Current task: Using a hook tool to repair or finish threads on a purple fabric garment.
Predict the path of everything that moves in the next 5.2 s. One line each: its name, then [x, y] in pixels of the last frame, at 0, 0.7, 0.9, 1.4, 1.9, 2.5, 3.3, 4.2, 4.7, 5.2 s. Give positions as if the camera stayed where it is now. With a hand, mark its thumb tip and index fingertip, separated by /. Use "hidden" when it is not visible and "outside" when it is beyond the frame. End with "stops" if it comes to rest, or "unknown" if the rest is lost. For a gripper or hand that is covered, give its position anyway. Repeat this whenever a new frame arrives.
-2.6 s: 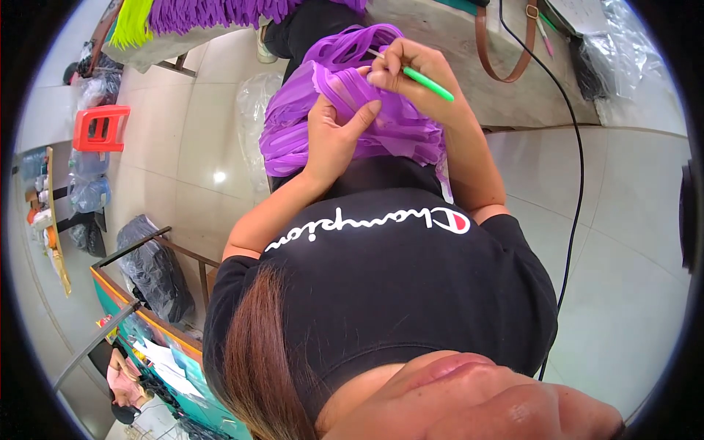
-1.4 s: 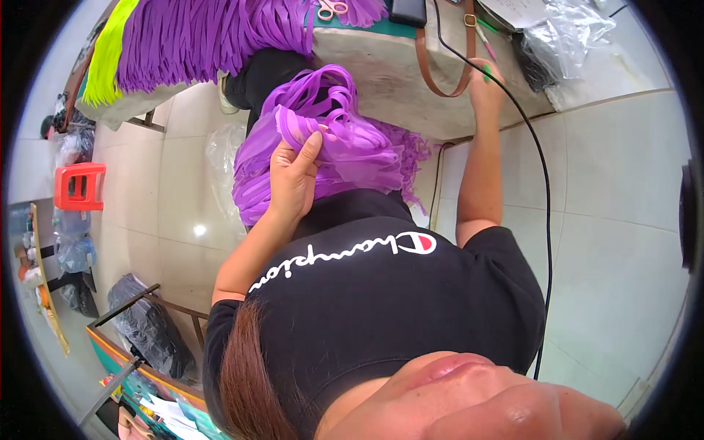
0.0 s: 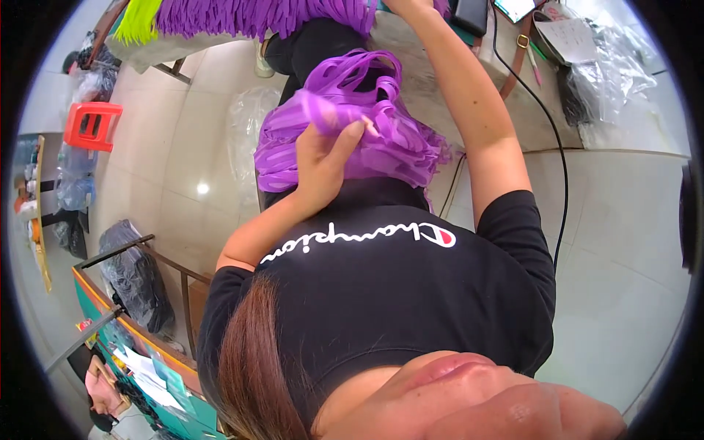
green-handled hook tool: hidden [419, 37] [433, 85] [423, 117] [422, 119] [424, 118] [444, 95] [418, 119] [415, 121] [420, 110]
small pink-handled scissors: hidden [409, 26] [407, 70] [389, 106] [388, 106] [391, 106] [409, 71] [388, 108] [387, 110] [390, 93]
purple slitted fabric garment: [350, 108] [353, 112] [354, 116] [349, 133] stops
left hand: [357, 126]/[364, 121] [343, 109]/[352, 112] [351, 104]/[360, 109] [353, 108]/[365, 115] [352, 109]/[361, 115] [350, 110]/[360, 116] [350, 106]/[359, 113] [352, 108]/[356, 121] stops
right hand: outside [416, 38]/[416, 20] [424, 76]/[415, 54] [425, 99]/[393, 80] [425, 99]/[391, 79] [426, 98]/[394, 78] [419, 95]/[408, 66] [422, 101]/[392, 82] [418, 101]/[388, 84] [413, 96]/[387, 78]

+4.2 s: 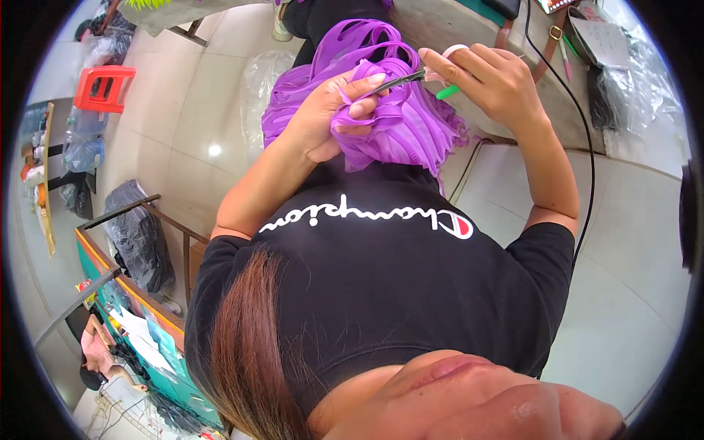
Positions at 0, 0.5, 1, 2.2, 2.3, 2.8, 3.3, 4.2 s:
green-handled hook tool: [447, 92] [443, 95] [450, 83] outside outside [426, 82] [518, 73] [448, 76]
small pink-handled scissors: [418, 75] [416, 77] [422, 58] outside outside outside stops
purple slitted fabric garment: [372, 97] [371, 96] [370, 95] [387, 81] [385, 81] [372, 76] [384, 70] [352, 69]
left hand: [377, 71]/[380, 86] [374, 74]/[382, 87] [376, 72]/[384, 86] [342, 72]/[379, 70] [360, 80]/[384, 76] [375, 85]/[363, 42] [339, 67]/[351, 57] [372, 95]/[372, 80]
right hand: [452, 75]/[423, 50] [448, 74]/[419, 51] [443, 68]/[419, 44] [467, 2]/[479, 8] outside [411, 92]/[410, 87] [495, 65]/[470, 66] [417, 73]/[406, 75]

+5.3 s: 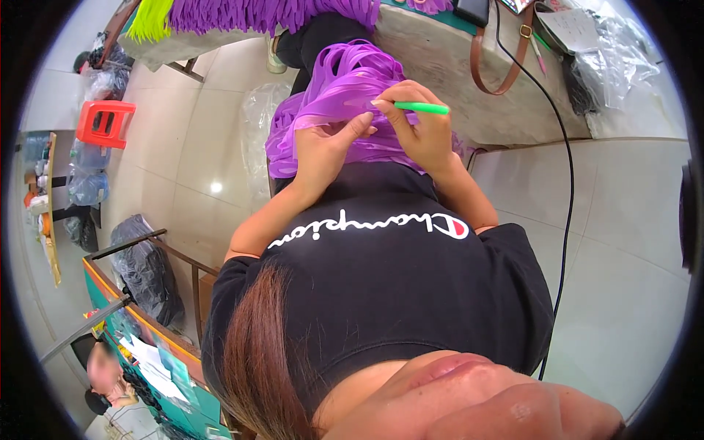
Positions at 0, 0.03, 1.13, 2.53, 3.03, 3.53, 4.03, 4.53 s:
green-handled hook tool: [414, 107] [412, 107] [420, 110] [437, 111] [484, 70] [499, 48] [448, 79] [478, 106]
purple slitted fabric garment: [345, 92] [345, 92] [346, 88] [350, 73] [373, 28] [386, 32] [347, 49] [347, 49]
purple slitted fabric garment: hidden hidden hidden hidden [349, 130] [349, 130] [341, 134] [348, 154]
left hand: [368, 116]/[365, 99] [369, 117]/[366, 99] [380, 122]/[377, 110] [296, 68]/[299, 90] [319, 22]/[310, 16] [344, 91]/[319, 53] [333, 144]/[327, 123] [362, 165]/[368, 152]
right hand: [383, 99]/[386, 95] [384, 95]/[387, 91] [375, 93]/[408, 100] [425, 103]/[427, 112] [456, 36]/[481, 60] [459, 3]/[485, 24] [428, 66]/[440, 68] [448, 94]/[462, 99]

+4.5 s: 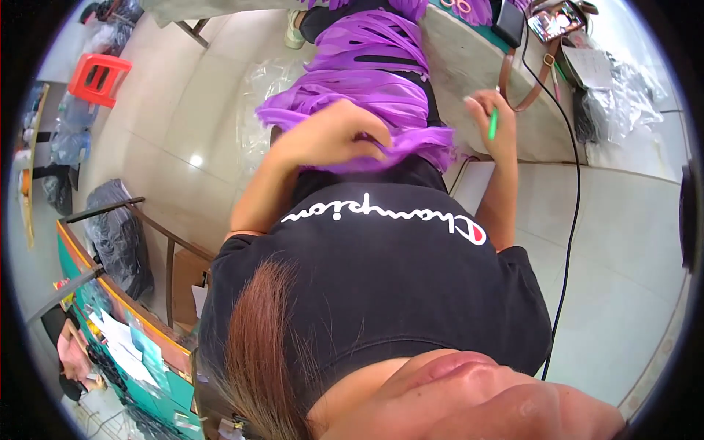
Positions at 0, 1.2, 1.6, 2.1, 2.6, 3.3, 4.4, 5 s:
green-handled hook tool: [494, 119] [565, 157] [492, 119] [493, 124] [465, 114] [515, 132] [493, 139] [472, 126]
purple slitted fabric garment: [368, 143] [446, 114] [394, 100] [435, 104] [415, 108] [441, 120] [439, 108] [402, 120]
left hand: [378, 157]/[387, 145] [355, 56]/[376, 57] [398, 139]/[410, 64] [361, 95]/[391, 84] [404, 136]/[401, 83] [390, 87]/[396, 95] [354, 67]/[405, 64] [403, 136]/[410, 46]
right hand: [467, 102]/[479, 109] [542, 122]/[556, 136] [454, 107]/[468, 105] [468, 77]/[501, 108] [440, 115]/[422, 92] [473, 117]/[499, 115] [447, 105]/[488, 113] [437, 146]/[461, 126]

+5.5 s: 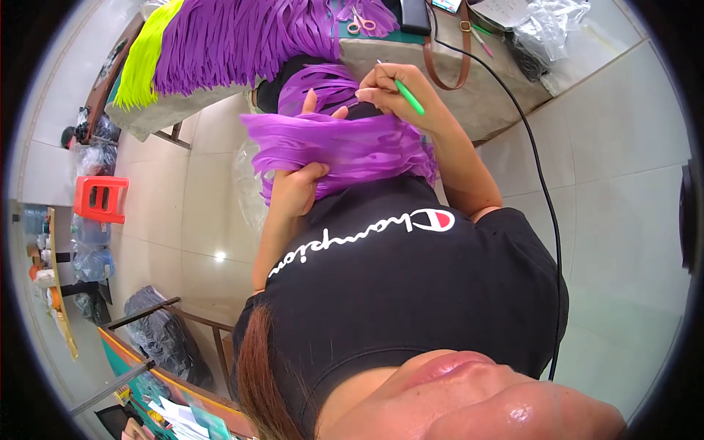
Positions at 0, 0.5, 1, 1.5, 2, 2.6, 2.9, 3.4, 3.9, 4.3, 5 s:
green-handled hook tool: [405, 92] [406, 92] [378, 114] [417, 78] [429, 98] [392, 116] [403, 110] [407, 119] [369, 125] [382, 103] [375, 107]
purple slitted fabric garment: [336, 146] [347, 143] [332, 149] [341, 130] [341, 154] [346, 155] [341, 143] [340, 152] [333, 153] [331, 154] [315, 154]
left hand: [330, 170]/[315, 99] [344, 164]/[329, 121] [343, 166]/[320, 112] [309, 161]/[318, 120] [326, 130]/[340, 123] [337, 152]/[313, 111] [336, 156]/[343, 131] [325, 135]/[334, 121] [307, 143]/[319, 125] [303, 135]/[310, 124] [314, 135]/[316, 123]
right hand: [360, 98]/[390, 97] [357, 104]/[390, 96] [346, 124]/[366, 116] [365, 82]/[402, 79] [387, 71]/[384, 88] [349, 126]/[366, 120] [355, 106]/[375, 98] [368, 115]/[379, 106] [334, 120]/[338, 110] [341, 108]/[338, 102] [344, 115]/[338, 115]

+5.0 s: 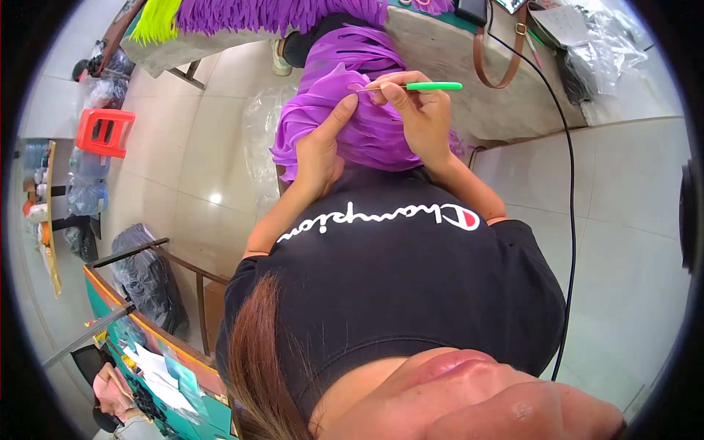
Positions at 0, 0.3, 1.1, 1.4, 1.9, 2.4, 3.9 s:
green-handled hook tool: [422, 86] [415, 100] [414, 98] [407, 107] [399, 119] [403, 119] [416, 111]
right hand: [388, 86]/[381, 84] [382, 88]/[383, 84] [369, 97]/[395, 91] [373, 105]/[395, 98] [362, 103]/[389, 101] [371, 94]/[382, 97] [393, 81]/[386, 94]

